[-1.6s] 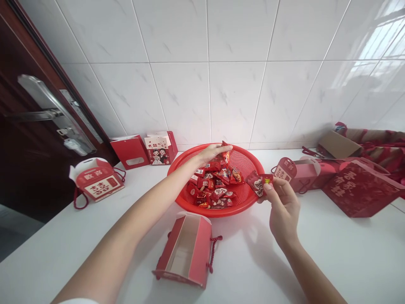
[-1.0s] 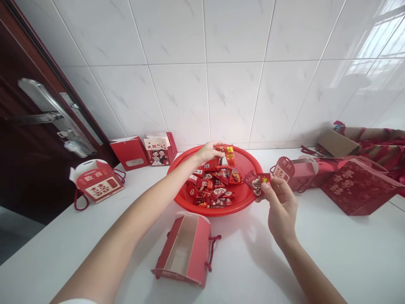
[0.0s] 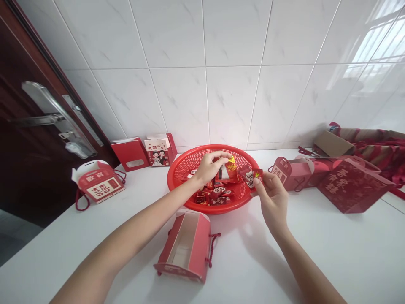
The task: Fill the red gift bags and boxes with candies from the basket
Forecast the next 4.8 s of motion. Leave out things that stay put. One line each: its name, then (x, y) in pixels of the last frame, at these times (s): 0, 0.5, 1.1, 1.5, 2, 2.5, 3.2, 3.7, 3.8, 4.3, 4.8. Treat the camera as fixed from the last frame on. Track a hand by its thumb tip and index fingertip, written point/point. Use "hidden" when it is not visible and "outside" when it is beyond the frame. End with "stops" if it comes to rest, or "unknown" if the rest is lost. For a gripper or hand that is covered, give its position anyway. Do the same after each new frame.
bunch of red wrapped candies: (251, 177) (236, 171) (241, 176) stops
left hand: (229, 159)/(233, 159) (229, 161)/(237, 159) (218, 178)/(221, 180) (214, 203)/(225, 184) (217, 195)/(224, 190) (218, 179)/(222, 177) (213, 199)/(214, 193) (213, 204)/(217, 197) (214, 196)/(216, 194) (214, 200)/(220, 193) (205, 209)/(213, 207)
right hand: (254, 177)/(255, 175) (241, 177)/(241, 174) (245, 184)/(246, 181) stops

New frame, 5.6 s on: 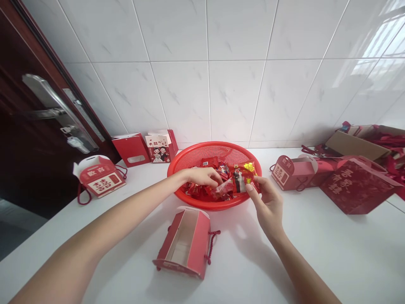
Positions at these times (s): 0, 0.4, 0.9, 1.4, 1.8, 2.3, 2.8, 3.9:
left hand: (214, 188)/(222, 191) (218, 179)/(223, 182) (218, 179)/(221, 178) (210, 188)/(213, 188) (218, 189)/(225, 195) (214, 197)/(227, 190) (217, 197)/(224, 195) (206, 192)/(221, 186)

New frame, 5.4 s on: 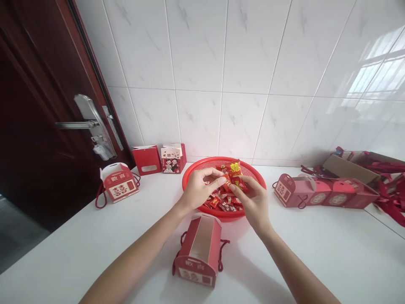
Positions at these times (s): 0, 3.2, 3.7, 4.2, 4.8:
red gift box with cord handles: (200, 250) (208, 261) (209, 260) (210, 258) (211, 262)
bunch of red wrapped candies: (232, 175) (205, 254) (205, 254) (205, 254) hidden
left hand: (228, 178)/(225, 179) (183, 273)/(208, 234) (183, 274)/(217, 228) (207, 245)/(209, 237) (199, 240)/(198, 231)
right hand: (230, 185)/(233, 180) (217, 241)/(199, 245) (225, 243)/(222, 244) (233, 280)/(228, 273) (230, 273)/(228, 269)

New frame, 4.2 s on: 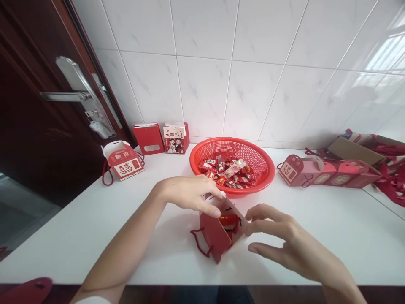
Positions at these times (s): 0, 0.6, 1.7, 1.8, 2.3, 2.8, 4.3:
red gift box with cord handles: (221, 228) (222, 232) (227, 235) (228, 236) (228, 236) (228, 234) (238, 229)
left hand: (221, 217)/(221, 210) (211, 212)/(211, 205) (224, 239)/(229, 220) (226, 240)/(233, 220) (225, 240)/(228, 220) (224, 229)/(212, 211) (218, 213)/(229, 205)
right hand: (248, 245)/(243, 240) (243, 240)/(242, 237) (246, 211)/(241, 202) (242, 217)/(236, 210) (258, 210)/(257, 223) (237, 218)/(236, 232) (252, 218)/(247, 223)

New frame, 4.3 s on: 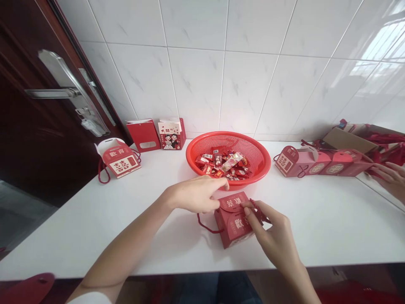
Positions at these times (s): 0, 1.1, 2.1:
red gift box with cord handles: (235, 219) (259, 212) (280, 167)
left hand: (215, 205)/(225, 197) (251, 198)/(256, 177) (248, 194)/(251, 201)
right hand: (248, 207)/(244, 213) (271, 185)/(267, 186) (281, 145)/(281, 145)

